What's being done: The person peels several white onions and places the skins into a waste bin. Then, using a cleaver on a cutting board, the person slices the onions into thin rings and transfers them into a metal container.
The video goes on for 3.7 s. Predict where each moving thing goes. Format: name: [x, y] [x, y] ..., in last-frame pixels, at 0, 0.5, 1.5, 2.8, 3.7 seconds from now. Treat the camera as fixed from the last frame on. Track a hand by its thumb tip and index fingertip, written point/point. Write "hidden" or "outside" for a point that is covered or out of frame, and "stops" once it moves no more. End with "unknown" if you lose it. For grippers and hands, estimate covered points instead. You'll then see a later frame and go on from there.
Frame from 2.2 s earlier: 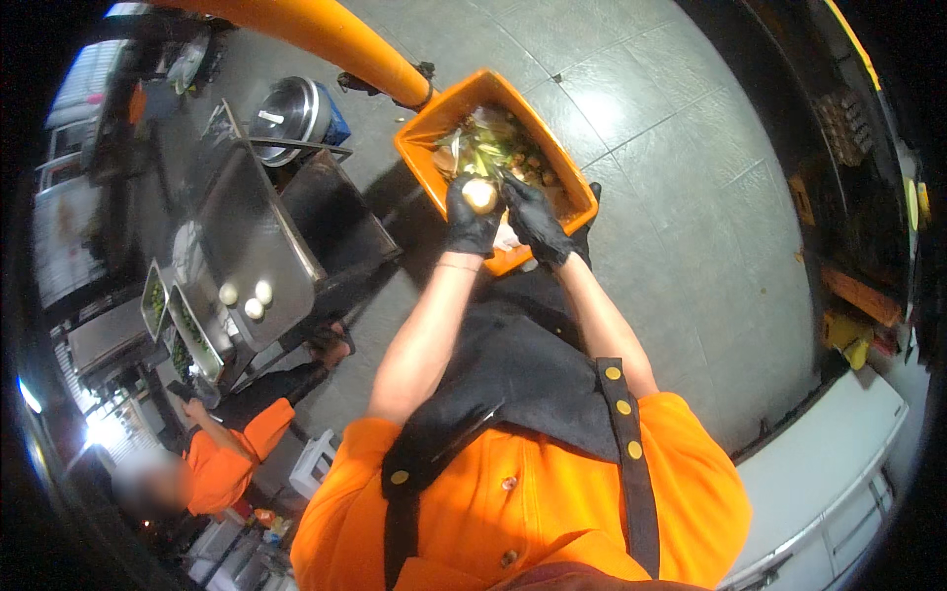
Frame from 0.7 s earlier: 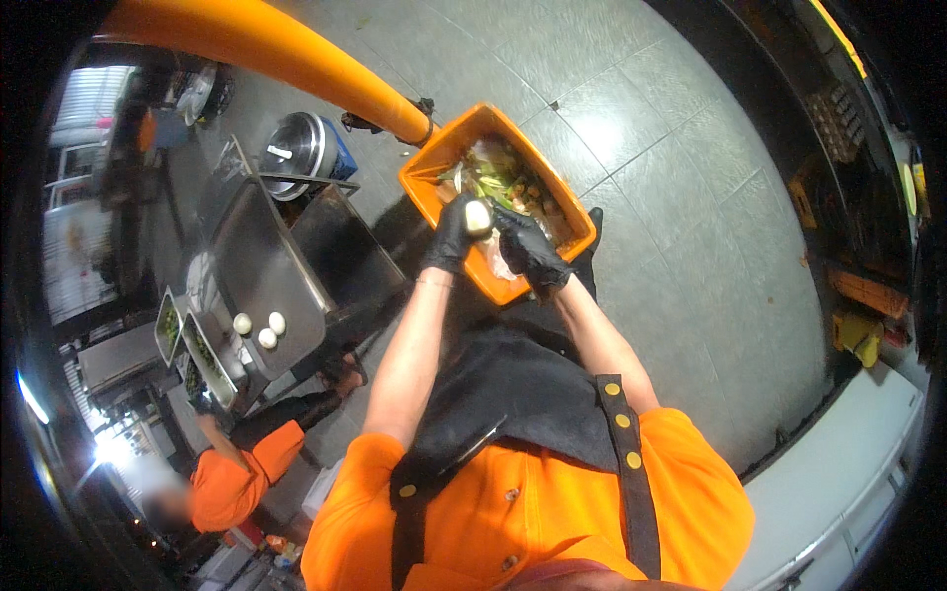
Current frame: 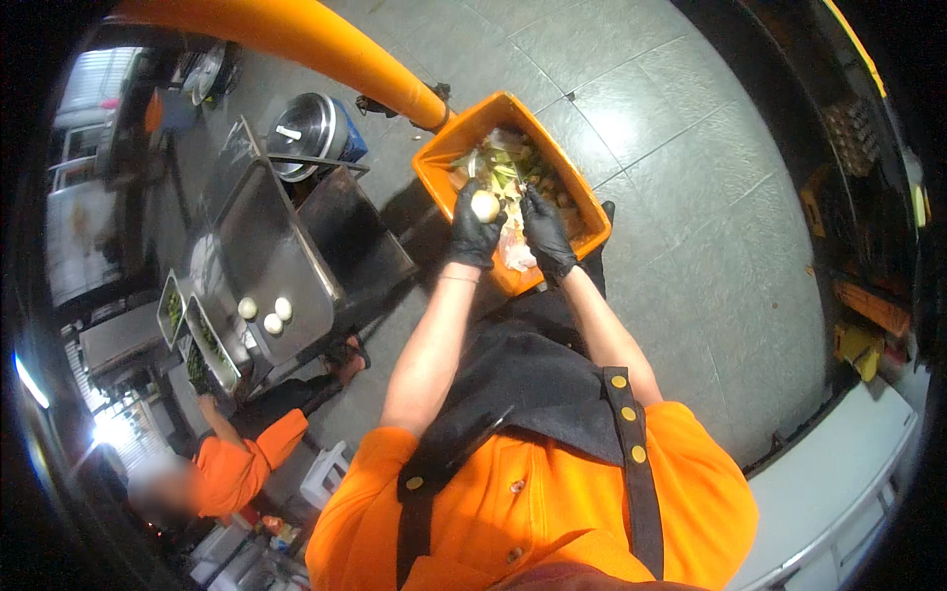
white onion: [484, 205] [490, 205] [475, 211] [498, 216] [465, 202]
small wooden-handled knife: [521, 189] [501, 207] [494, 220] [541, 184] [498, 208]
left hand: [469, 181]/[481, 181] [471, 188]/[484, 189] [459, 191]/[481, 192] [485, 219]/[497, 196] [462, 209]/[460, 182]
right hand: [520, 201]/[525, 189] [498, 223]/[498, 203] [501, 229]/[497, 203] [538, 192]/[532, 192] [506, 211]/[507, 212]

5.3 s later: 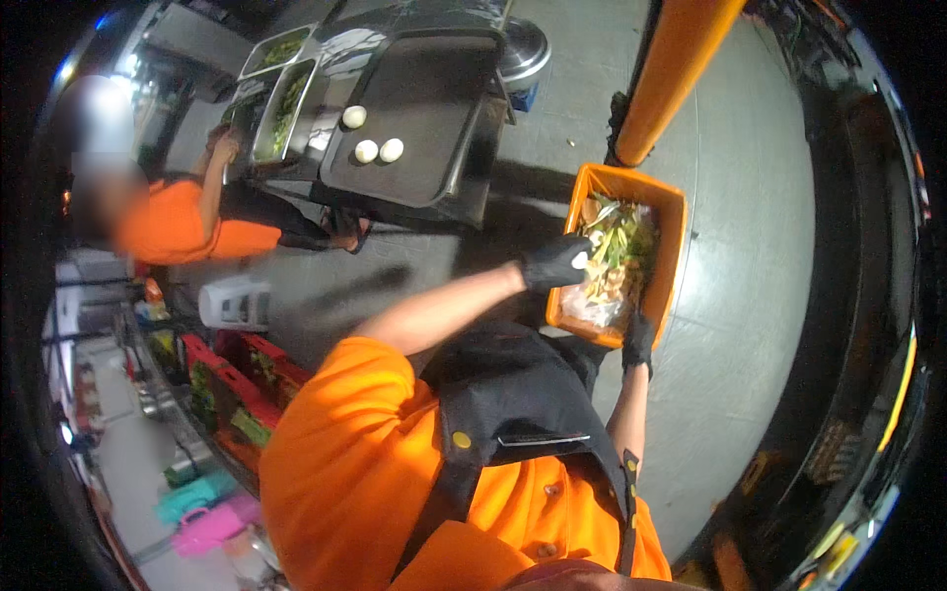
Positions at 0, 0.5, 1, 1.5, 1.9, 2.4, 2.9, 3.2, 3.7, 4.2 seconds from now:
white onion: [580, 259] [455, 182] [355, 133] [343, 131] stops
small wooden-handled knife: hidden hidden hidden [365, 155] [319, 114] [293, 110] [334, 127] [331, 122] [325, 132] [325, 132]
dark plastic tray: [414, 118] [414, 118] [414, 118] [414, 118] [440, 117] [423, 110] [451, 113] [452, 113] [456, 115] [429, 117]
left hand: [593, 271]/[597, 253] [392, 129]/[382, 122] [404, 144]/[371, 117] [403, 190]/[404, 167] [323, 146]/[314, 130] [298, 147]/[281, 127] [336, 143]/[335, 136] [337, 150]/[329, 145] [301, 154]/[306, 152] [232, 173]/[238, 164]
right hand: [633, 305]/[632, 301] [606, 284]/[617, 260] [555, 247]/[561, 233] [366, 134]/[370, 133] [467, 119]/[486, 96] [430, 104]/[441, 100] [352, 77]/[360, 73] [367, 78]/[376, 72] [499, 102]/[508, 104] [467, 92]/[478, 79]

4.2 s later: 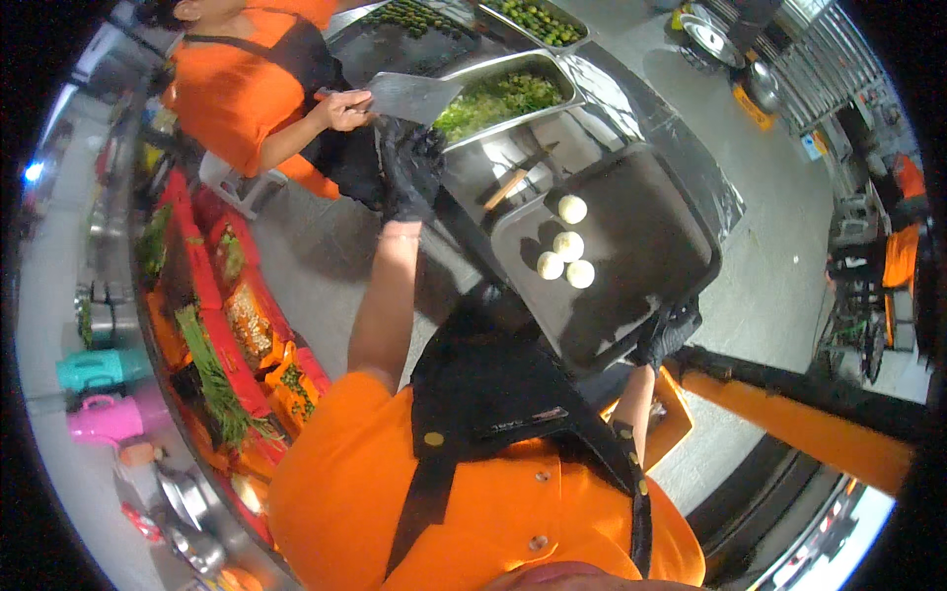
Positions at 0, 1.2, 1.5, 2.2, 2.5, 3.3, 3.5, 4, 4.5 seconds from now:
white onion: [580, 273] [583, 280] [616, 278] [619, 274] [614, 263] [614, 262] [615, 267] [610, 257] [610, 257]
steel cleaver: [407, 98] [663, 321] [649, 288] [640, 277] [642, 268] [643, 260] [641, 254] [666, 239] [662, 246]
left hand: [394, 127]/[407, 122] [579, 283]/[603, 271] [615, 280]/[625, 271] [619, 279]/[624, 271] [619, 272]/[624, 261] [608, 260]/[617, 254] [608, 260]/[615, 258] [631, 199]/[645, 186] [624, 152]/[653, 162]
right hand: [669, 301]/[682, 296] [632, 357]/[634, 350] [619, 325]/[642, 319] [608, 308]/[622, 306] [614, 298]/[633, 301] [625, 288]/[635, 288] [606, 280]/[621, 282] [617, 253]/[650, 235] [566, 204]/[577, 182]

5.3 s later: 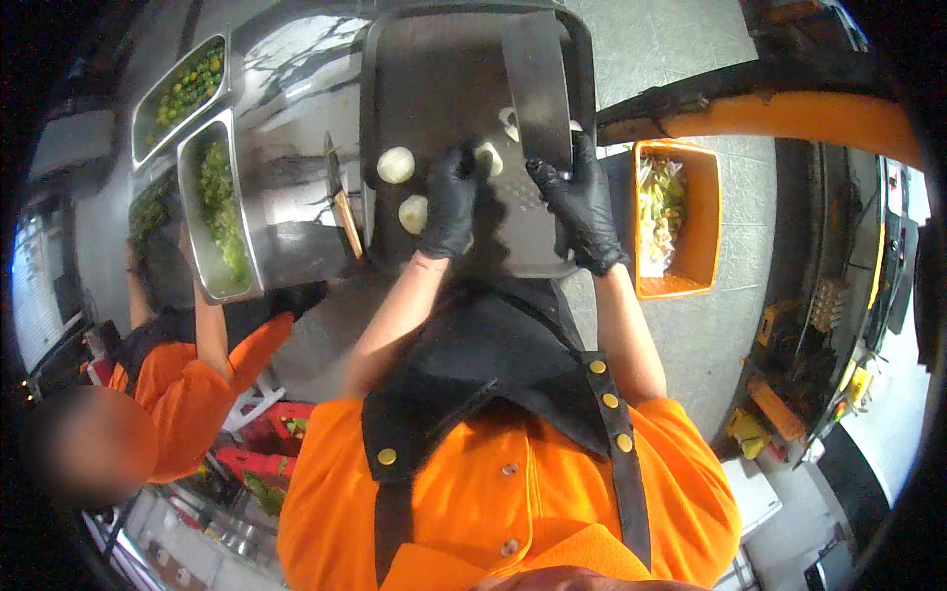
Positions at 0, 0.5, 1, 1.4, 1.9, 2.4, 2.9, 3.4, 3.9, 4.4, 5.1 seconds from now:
white onion: [487, 160] [487, 160] [487, 156] [487, 158] [474, 159] [476, 159] [479, 158] [500, 151] [494, 148] [439, 155] [473, 167]
steel cleaver: [539, 86] [499, 141] [499, 128] [499, 138] [485, 111] [477, 99] [469, 101] [523, 76] [512, 57] [476, 128] [482, 138]
left hand: [488, 158]/[479, 144] [488, 162]/[482, 149] [484, 165]/[481, 153] [484, 162]/[480, 147] [483, 165]/[473, 148] [473, 159]/[468, 151] [469, 169]/[470, 162] [490, 145]/[489, 139] [584, 153]/[586, 148] [447, 175]/[452, 150] [472, 168]/[472, 163]
right hand: [542, 167]/[547, 145] [524, 213]/[524, 191] [527, 197]/[527, 181] [524, 210]/[527, 194] [503, 161]/[512, 142] [504, 161]/[509, 144] [486, 158]/[494, 142] [545, 103]/[545, 107] [539, 81]/[538, 71] [500, 175]/[506, 159] [507, 199]/[514, 179]

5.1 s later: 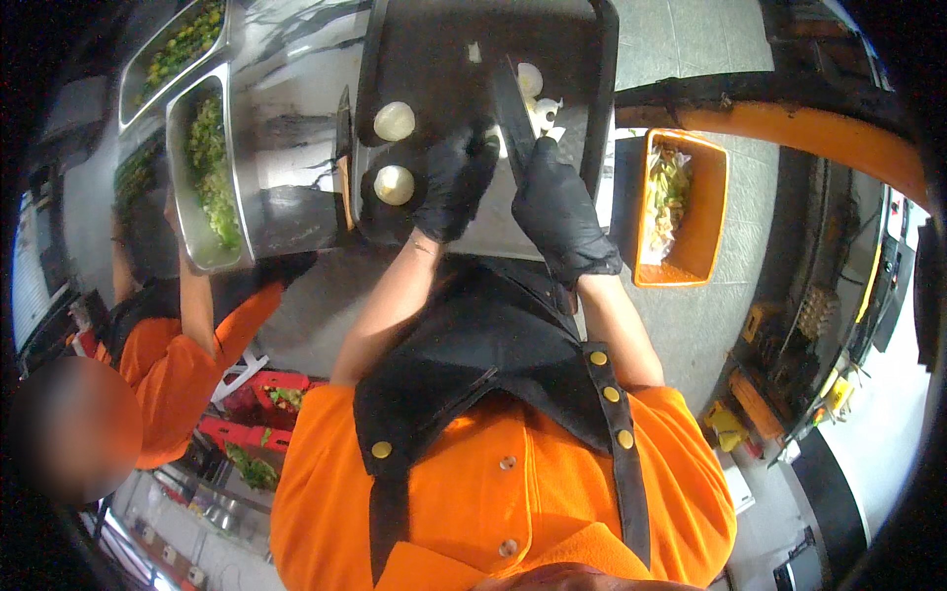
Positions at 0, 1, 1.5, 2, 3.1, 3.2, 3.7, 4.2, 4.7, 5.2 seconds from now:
white onion: [497, 140] [492, 142] [520, 119] [520, 119] [520, 119] [520, 119] hidden hidden hidden hidden
white onion: [462, 219] [462, 219] [453, 216] [465, 126] [475, 139] [478, 133] [474, 136] [474, 141] [473, 146] [504, 121]
steel cleaver: [512, 111] [505, 106] [522, 64] [491, 106] [488, 99] [482, 79] [476, 67] [475, 89] [471, 91] [546, 36]
left hand: [493, 141]/[492, 135] [489, 140]/[497, 135] [470, 219]/[469, 183] [475, 137]/[465, 113] [469, 134]/[470, 122] [466, 134]/[467, 122] [470, 138]/[471, 134] [469, 139]/[470, 131] [468, 140]/[471, 129] [500, 124]/[499, 104]
right hand: [529, 178]/[539, 157] [506, 164]/[525, 132] [536, 128]/[541, 112] [517, 192]/[522, 160] [507, 170]/[515, 145] [497, 146]/[508, 123] [502, 117]/[510, 98] [498, 143]/[508, 121] [491, 150]/[500, 131] [558, 74]/[559, 62]

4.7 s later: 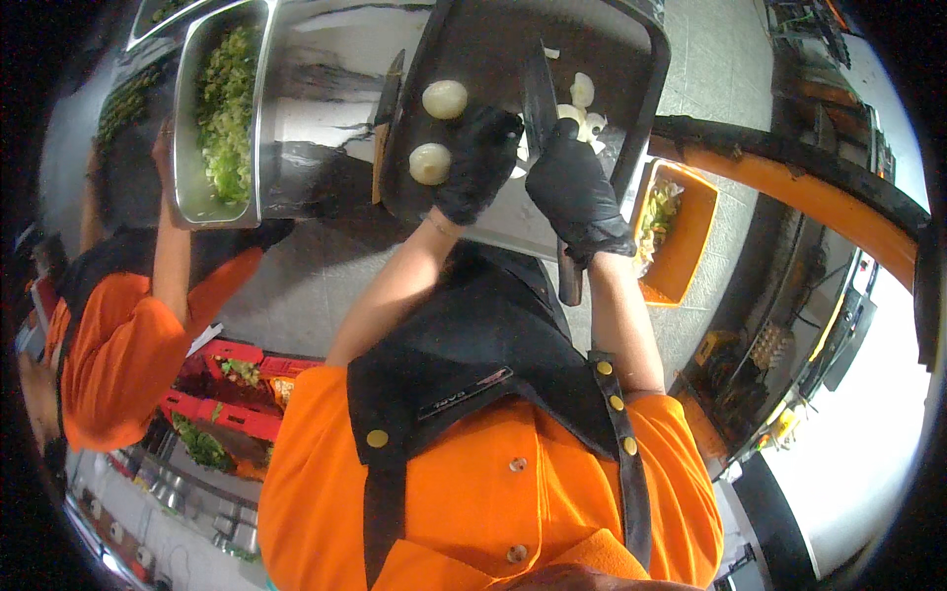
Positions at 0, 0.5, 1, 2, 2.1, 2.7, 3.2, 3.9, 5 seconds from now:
white onion: [522, 143] [558, 128] [502, 75] [527, 143] [529, 145] [520, 138] [595, 125] stops
white onion: [444, 99] [444, 99] [444, 99] [444, 99] [444, 99] [444, 99] [499, 104] [538, 112] [515, 132]
steel cleaver: [540, 92] [619, 62] [547, 95] [551, 98] [551, 104] [543, 87] [542, 82] [556, 67] [544, 76]
left hand: [516, 137]/[523, 127] [553, 130]/[557, 110] [515, 89]/[513, 73] [521, 146]/[522, 138] [520, 145]/[520, 138] [522, 130]/[528, 128] [496, 106]/[496, 80] [527, 127]/[530, 93] [502, 127]/[501, 109]
right hand: [545, 153]/[557, 137] [622, 100]/[621, 87] [548, 152]/[549, 147] [548, 168]/[561, 151] [548, 172]/[560, 154] [530, 152]/[544, 140] [548, 142]/[558, 130] [537, 127]/[554, 112] [540, 145]/[554, 131]

